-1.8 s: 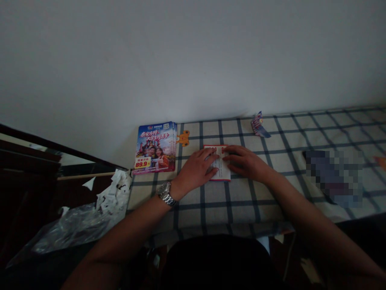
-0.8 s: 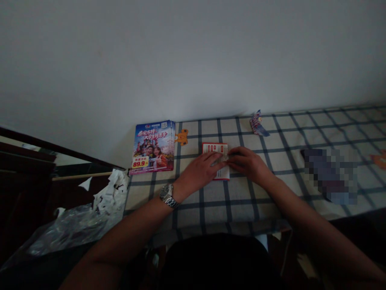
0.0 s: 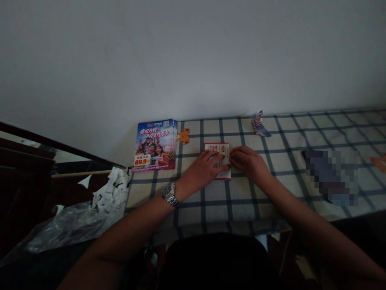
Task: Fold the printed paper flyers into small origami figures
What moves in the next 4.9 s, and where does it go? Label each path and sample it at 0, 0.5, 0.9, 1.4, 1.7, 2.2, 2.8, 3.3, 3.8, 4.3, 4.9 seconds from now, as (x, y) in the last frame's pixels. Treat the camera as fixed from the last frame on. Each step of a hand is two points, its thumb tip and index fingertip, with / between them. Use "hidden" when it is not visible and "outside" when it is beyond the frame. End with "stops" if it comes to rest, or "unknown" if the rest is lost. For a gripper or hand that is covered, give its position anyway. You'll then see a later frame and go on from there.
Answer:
red and white printed paper: (217, 161) (217, 161) (218, 161) (218, 161) (215, 158) stops
left hand: (219, 170)/(229, 167) (220, 170)/(229, 167) (219, 170)/(230, 167) (218, 170)/(230, 166) (214, 166)/(227, 161) (213, 163)/(221, 158) (212, 162)/(221, 158) (209, 160)/(222, 157) stops
right hand: (232, 159)/(230, 160) (232, 149)/(231, 151) (231, 143)/(230, 146) (232, 143)/(231, 145) (231, 149)/(230, 150) (226, 152)/(226, 152) (226, 154)/(226, 153) (226, 160)/(225, 156) (229, 168)/(225, 158) (228, 171)/(224, 158) (228, 163)/(224, 159)

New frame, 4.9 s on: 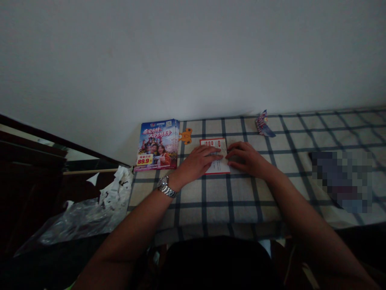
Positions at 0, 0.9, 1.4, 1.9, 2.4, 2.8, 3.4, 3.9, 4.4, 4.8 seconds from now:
left hand: (211, 162)/(225, 158) (220, 177)/(222, 166) (220, 175)/(220, 167) (219, 170)/(220, 168) (219, 165)/(220, 162) (221, 173)/(219, 166) (215, 166)/(215, 163) (213, 166)/(214, 161) (211, 162)/(212, 156) (211, 162)/(213, 154)

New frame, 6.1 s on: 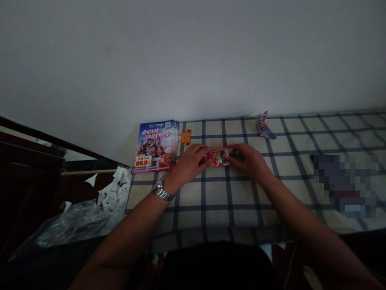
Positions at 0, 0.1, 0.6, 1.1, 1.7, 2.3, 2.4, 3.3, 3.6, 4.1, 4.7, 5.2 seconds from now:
red and white printed paper: (216, 158) (216, 158) (217, 163) stops
left hand: (211, 161)/(214, 150) (211, 161)/(215, 151) (213, 165)/(216, 158) (213, 167)/(219, 162) (214, 164)/(217, 163) (215, 163)/(217, 157) (214, 162)/(217, 157) (213, 163)/(215, 158) (214, 163)/(216, 157) (214, 163)/(217, 159) (214, 164)/(220, 159) (215, 164)/(220, 159)
right hand: (228, 159)/(227, 149) (228, 158)/(227, 148) (228, 159)/(226, 154) (226, 161)/(227, 157) stops

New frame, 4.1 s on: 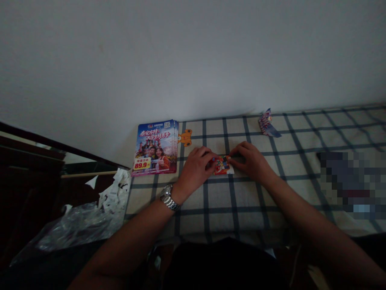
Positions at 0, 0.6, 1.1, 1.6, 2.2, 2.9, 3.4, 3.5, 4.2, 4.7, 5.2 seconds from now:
left hand: (216, 163)/(219, 159) (216, 164)/(222, 158) (217, 164)/(222, 159) (217, 164)/(222, 159) (217, 165)/(223, 160) (219, 169)/(225, 164) (221, 173)/(229, 165) (222, 172)/(229, 165) stops
right hand: (230, 159)/(231, 157) (231, 160)/(231, 157) (232, 159)/(232, 156) (231, 159)/(232, 160) (230, 160)/(231, 161) (230, 162)/(232, 161) (230, 161)/(232, 161) (230, 162)/(231, 161) (231, 169)/(230, 159) stops

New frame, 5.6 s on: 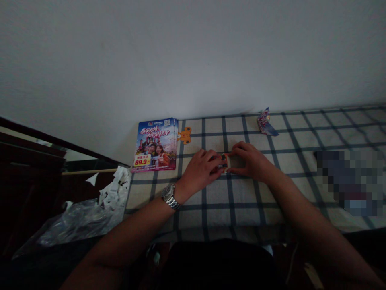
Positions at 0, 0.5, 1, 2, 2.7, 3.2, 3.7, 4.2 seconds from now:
left hand: (222, 170)/(224, 163) (223, 170)/(224, 163) (223, 170)/(223, 163) (216, 170)/(225, 163) (212, 171)/(226, 163) (207, 170)/(223, 165) (204, 170)/(218, 160) (204, 171)/(218, 164)

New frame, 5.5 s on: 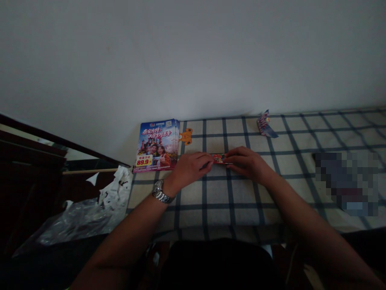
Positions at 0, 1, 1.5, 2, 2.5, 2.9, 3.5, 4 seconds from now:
red and white printed paper: (217, 160) (219, 169) (218, 169) (219, 167) stops
left hand: (212, 164)/(214, 162) (220, 165)/(220, 166) (219, 165)/(219, 166) (217, 162)/(217, 163) (220, 164)/(221, 164) (220, 164)/(220, 164) (219, 163)/(218, 165) (218, 160)/(217, 164)

